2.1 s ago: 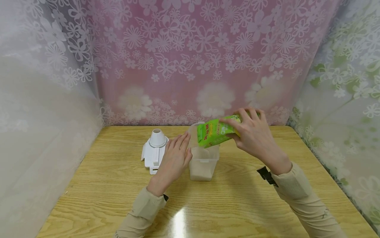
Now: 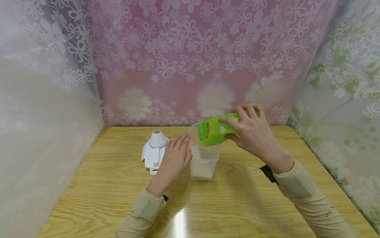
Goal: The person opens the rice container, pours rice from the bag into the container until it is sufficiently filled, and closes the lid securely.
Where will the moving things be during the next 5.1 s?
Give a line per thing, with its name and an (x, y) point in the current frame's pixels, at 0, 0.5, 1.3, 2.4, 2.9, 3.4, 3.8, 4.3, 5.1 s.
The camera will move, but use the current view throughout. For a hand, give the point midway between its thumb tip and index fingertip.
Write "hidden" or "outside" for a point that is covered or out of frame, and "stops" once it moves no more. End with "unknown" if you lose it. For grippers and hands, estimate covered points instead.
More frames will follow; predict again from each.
green rice bag: (223, 128) (222, 129) (219, 132) (222, 126) (221, 131) (221, 132) (223, 133) (230, 131) (245, 138)
right hand: (226, 130) (222, 130) (219, 133) (223, 126) (228, 129) (235, 132) (238, 135) (245, 133) (257, 137)

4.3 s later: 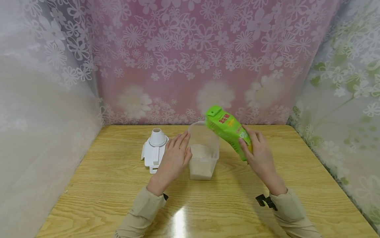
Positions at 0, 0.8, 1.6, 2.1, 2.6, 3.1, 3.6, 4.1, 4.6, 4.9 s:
green rice bag: (230, 130) (245, 136) (249, 148) (247, 148) (249, 149) (252, 150) stops
left hand: (194, 141) (194, 140) (194, 140) (194, 140) (194, 141) (194, 140) (194, 140) (186, 137) (161, 144) (161, 153)
right hand: (245, 132) (257, 136) (257, 142) (250, 149) (245, 147) (222, 142) (219, 144) stops

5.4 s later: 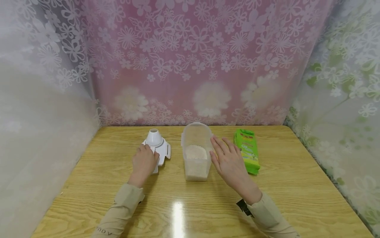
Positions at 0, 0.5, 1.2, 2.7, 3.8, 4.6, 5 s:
white container lid with cone-shaped cup: (156, 149) (158, 143) (159, 137) (195, 136) (197, 138) stops
left hand: (156, 152) (156, 147) (156, 142) (189, 141) (201, 144) (203, 143) (204, 145)

